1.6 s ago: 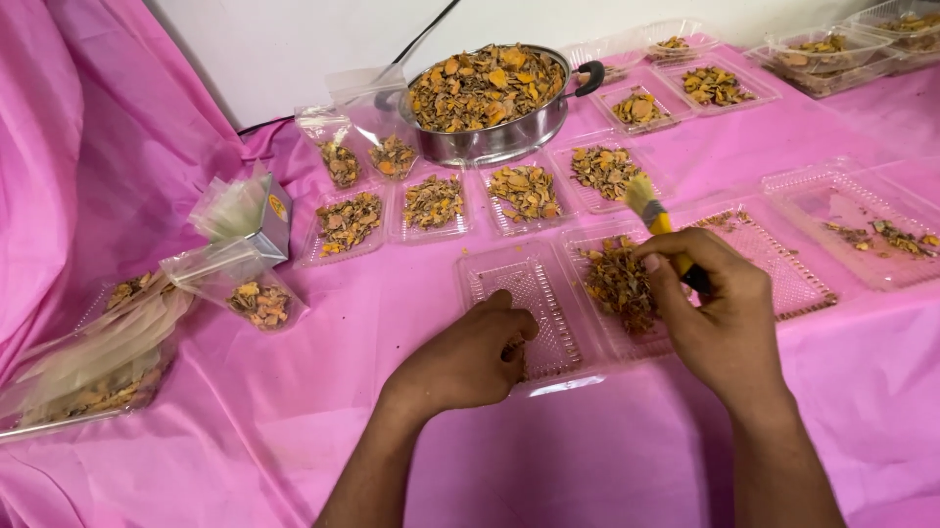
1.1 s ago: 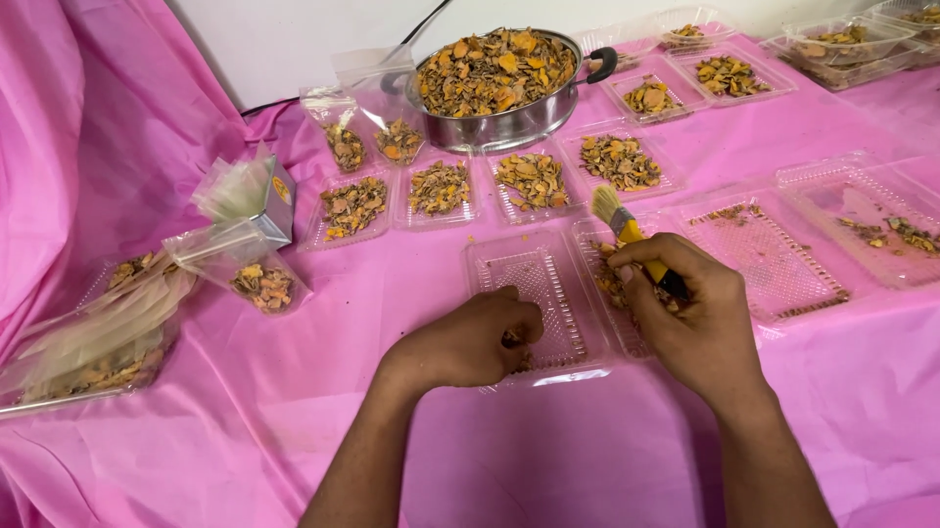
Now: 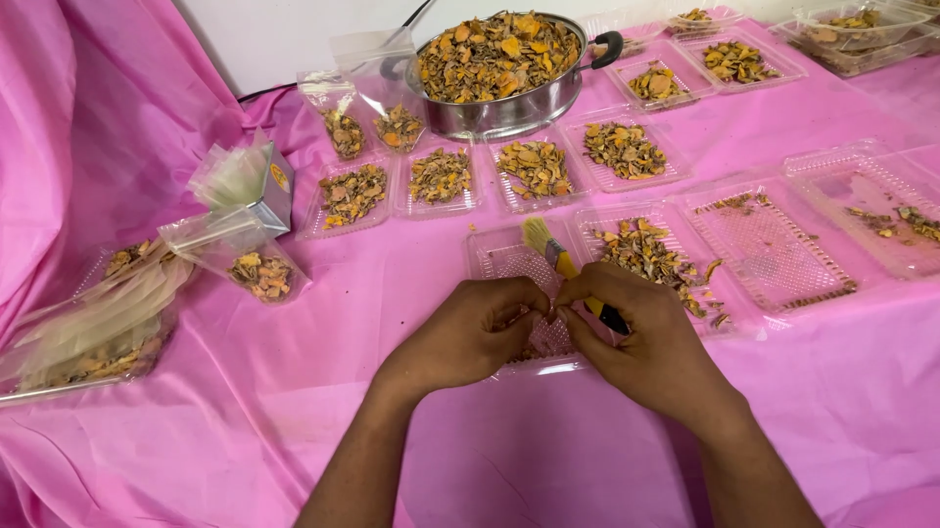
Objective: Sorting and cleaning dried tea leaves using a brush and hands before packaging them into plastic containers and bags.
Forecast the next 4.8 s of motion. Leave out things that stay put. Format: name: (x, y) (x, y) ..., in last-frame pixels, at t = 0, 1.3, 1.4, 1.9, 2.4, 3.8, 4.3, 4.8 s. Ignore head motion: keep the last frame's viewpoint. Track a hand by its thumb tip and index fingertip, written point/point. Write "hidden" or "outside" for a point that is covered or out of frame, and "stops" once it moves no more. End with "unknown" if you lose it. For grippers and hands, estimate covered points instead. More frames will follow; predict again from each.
yellow brush with black handle tip: (571, 273) (597, 290) (566, 323) (597, 272) (563, 281) (599, 313) (561, 270) (727, 215)
small brown dried tea piece: (551, 311) (496, 255) (490, 254) hidden hidden hidden (530, 300) hidden
left hand: (516, 324)/(548, 324) (489, 269)/(489, 280) (496, 274)/(493, 281) (504, 287)/(507, 289) (519, 332)/(524, 328) (496, 270)/(500, 276) (526, 306)/(524, 319) (496, 342)/(506, 301)
right hand: (565, 314)/(555, 312) (615, 326)/(598, 282) (588, 343)/(560, 320) (597, 312)/(567, 290) (539, 336)/(539, 300) (610, 344)/(587, 309) (543, 314)/(534, 282) (695, 231)/(691, 232)

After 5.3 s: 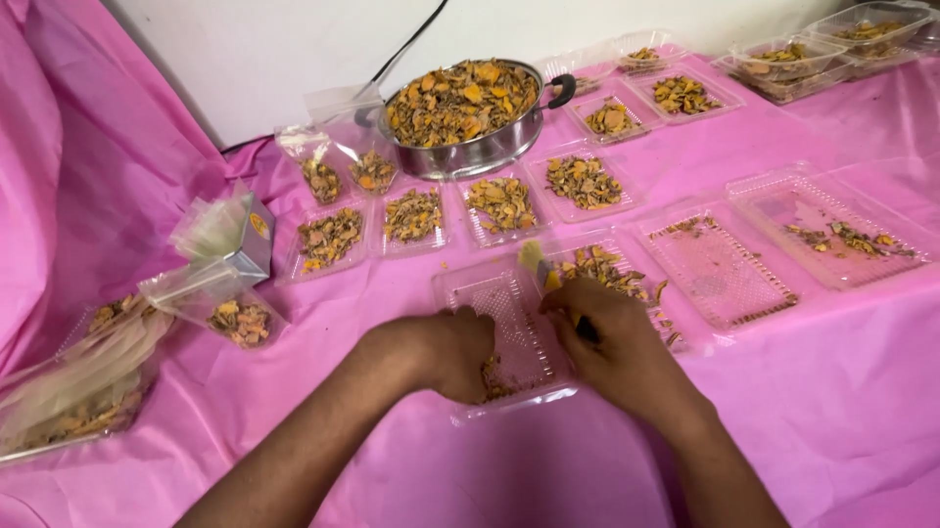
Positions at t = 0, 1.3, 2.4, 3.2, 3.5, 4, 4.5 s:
yellow brush with black handle tip: (557, 290) (566, 276) (542, 314) (532, 338) (535, 332) (567, 330) (512, 360)
small dried tea flake: hidden hidden (457, 269) (459, 276) (459, 275) (474, 287) (447, 276)
left hand: (479, 395)/(479, 353) (450, 342)/(445, 344) (450, 274)/(458, 268) (456, 278)/(464, 273) (463, 286)/(473, 284) (467, 294)/(475, 283) (445, 277)/(453, 267)
right hand: (555, 313)/(541, 306) (557, 307)/(549, 303) (558, 350)/(530, 312) (562, 370)/(531, 337) (565, 363)/(537, 334) (585, 359)/(556, 327) (539, 389)/(519, 361)

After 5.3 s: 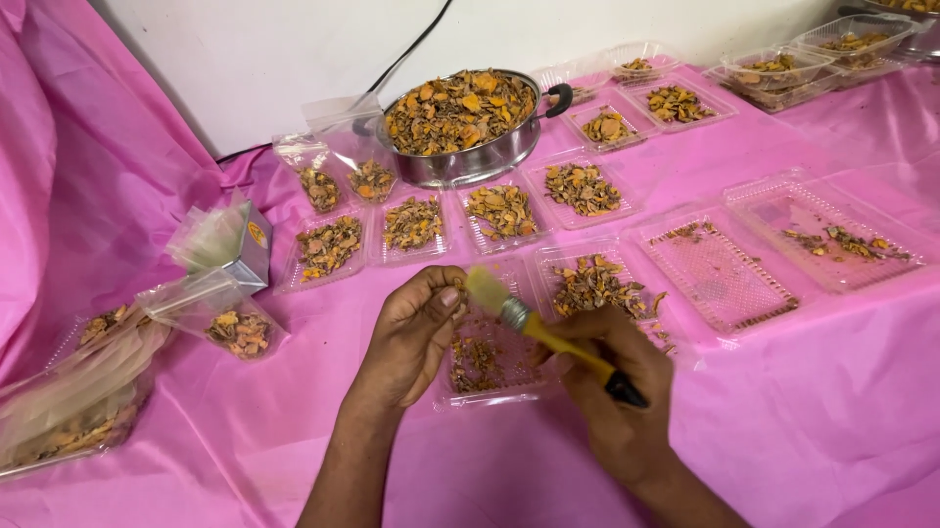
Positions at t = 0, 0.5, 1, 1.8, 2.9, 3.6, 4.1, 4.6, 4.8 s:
yellow brush with black handle tip: (552, 337) (567, 336) (723, 279) (738, 275) (712, 295) (541, 315) (497, 316) (482, 264) (471, 264)
small heap of dried tea fragments: (473, 364) (473, 364) (473, 364) (473, 364) (473, 364) (473, 364) (474, 354) (454, 354) (454, 354)
left hand: (456, 295)/(466, 282) (460, 296)/(467, 284) (541, 264)/(540, 278) (596, 259)/(575, 276) (488, 303)/(499, 299) (462, 302)/(441, 304) (440, 314)/(445, 310) (435, 320)/(437, 321) (435, 320)/(430, 325)
right hand: (557, 365)/(551, 342) (572, 353)/(565, 339) (740, 298)/(734, 272) (746, 292)/(735, 272) (703, 304)/(683, 301) (541, 333)/(529, 317) (511, 327)/(485, 318) (482, 272)/(463, 271) (474, 276)/(456, 274)

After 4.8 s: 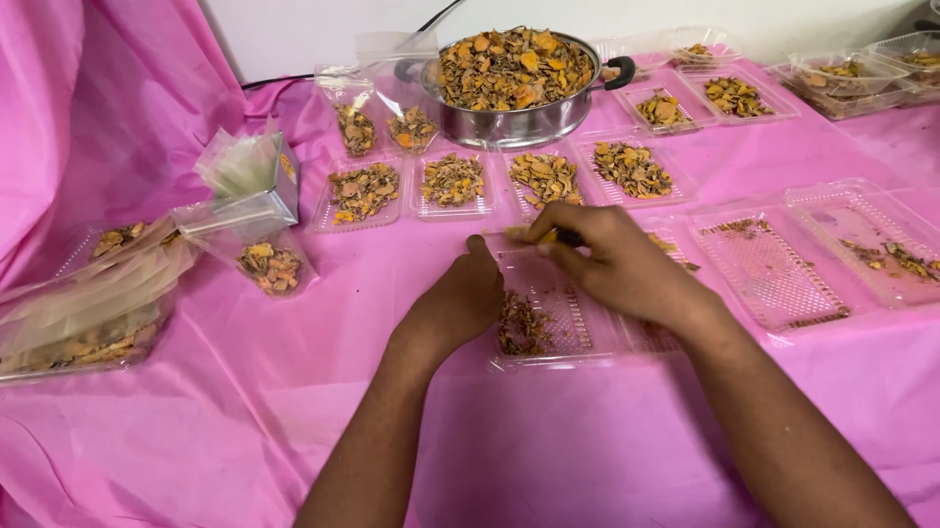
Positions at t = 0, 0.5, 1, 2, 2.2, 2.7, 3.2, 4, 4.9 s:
yellow brush with black handle tip: (543, 235) (585, 260) (584, 282) (569, 308) (562, 298) (587, 310) (555, 297) (555, 290) (552, 285)
left hand: (470, 289)/(461, 294) (477, 284)/(468, 277) (477, 290)/(473, 256) (494, 283)/(481, 260) (496, 280)/(482, 260) (497, 281)/(483, 262) (486, 289)/(482, 266) (497, 278)/(484, 273) (499, 290)/(481, 275)
right hand: (544, 249)/(526, 243) (587, 278)/(578, 277) (571, 288)/(591, 301) (555, 318)/(581, 337) (551, 290)/(564, 319) (546, 299)/(606, 312) (514, 275)/(554, 311) (534, 243)/(566, 291) (545, 222)/(550, 269)

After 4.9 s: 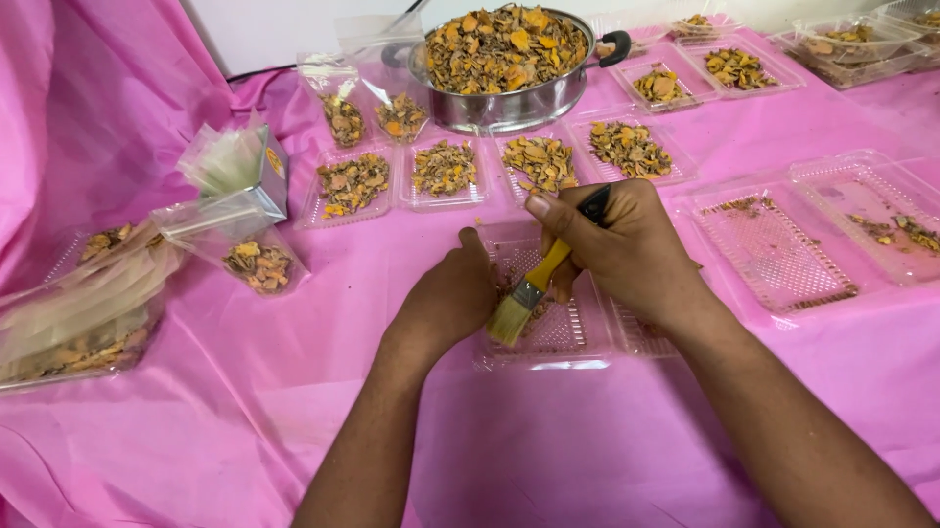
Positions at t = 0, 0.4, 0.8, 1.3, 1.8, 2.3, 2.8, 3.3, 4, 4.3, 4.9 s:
yellow brush with black handle tip: (545, 270) (547, 270) (552, 274) (555, 281) (659, 248) (723, 252) (712, 255) (727, 249) (707, 257) (686, 250) (638, 271)
left hand: (493, 276)/(474, 261) (490, 279)/(475, 262) (489, 277)/(474, 262) (477, 274)/(463, 259) (515, 277)/(498, 273) (510, 303)/(511, 306) (534, 298)/(513, 294) (541, 307)/(507, 296) (523, 316)/(525, 315) (510, 315)/(523, 314) (513, 262)/(516, 269)
right hand: (535, 204)/(542, 253) (536, 207)/(544, 255) (540, 212)/(549, 260) (536, 224)/(548, 270) (690, 179)/(657, 230) (761, 191)/(723, 239) (734, 199)/(726, 264) (745, 202)/(728, 265) (743, 206)/(702, 249) (722, 212)/(682, 238) (688, 266)/(648, 256)

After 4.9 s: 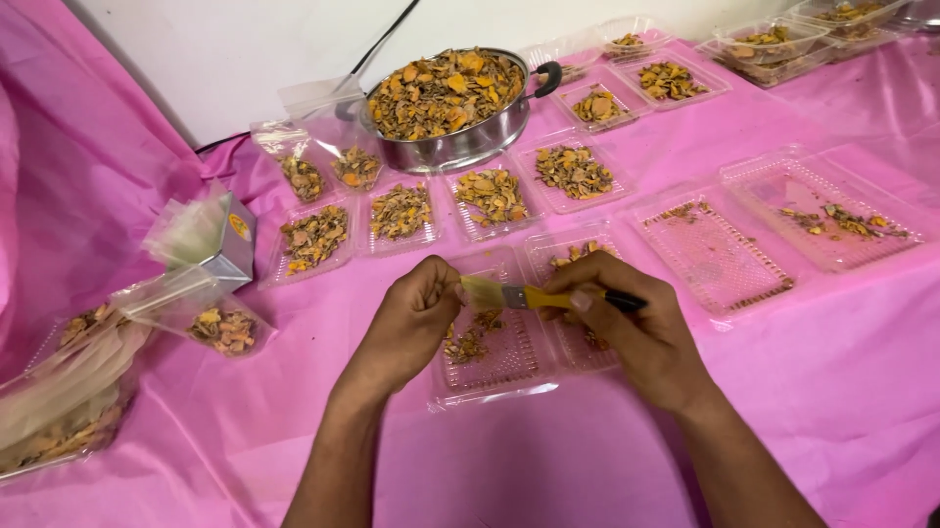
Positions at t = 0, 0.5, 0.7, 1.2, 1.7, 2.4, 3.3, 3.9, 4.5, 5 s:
yellow brush with black handle tip: (546, 298) (559, 286) (539, 317) (531, 314) (559, 301) (582, 291) (587, 287) (723, 241) (543, 322) (492, 317)
left hand: (453, 299)/(454, 305) (452, 280)/(457, 292) (450, 278)/(448, 292) (447, 276)/(451, 283) (446, 273)/(447, 283) (476, 322)/(473, 308) (472, 326)/(473, 316) (584, 257)/(571, 282) (439, 292)/(457, 275) (426, 330)/(442, 320)
right hand: (587, 289)/(557, 283) (587, 292)/(561, 283) (572, 311)/(545, 309) (563, 321)/(542, 313) (590, 305)/(569, 300) (618, 283)/(592, 282) (628, 264)/(603, 288) (781, 218)/(753, 246) (536, 318)/(543, 334) (489, 311)/(510, 335)

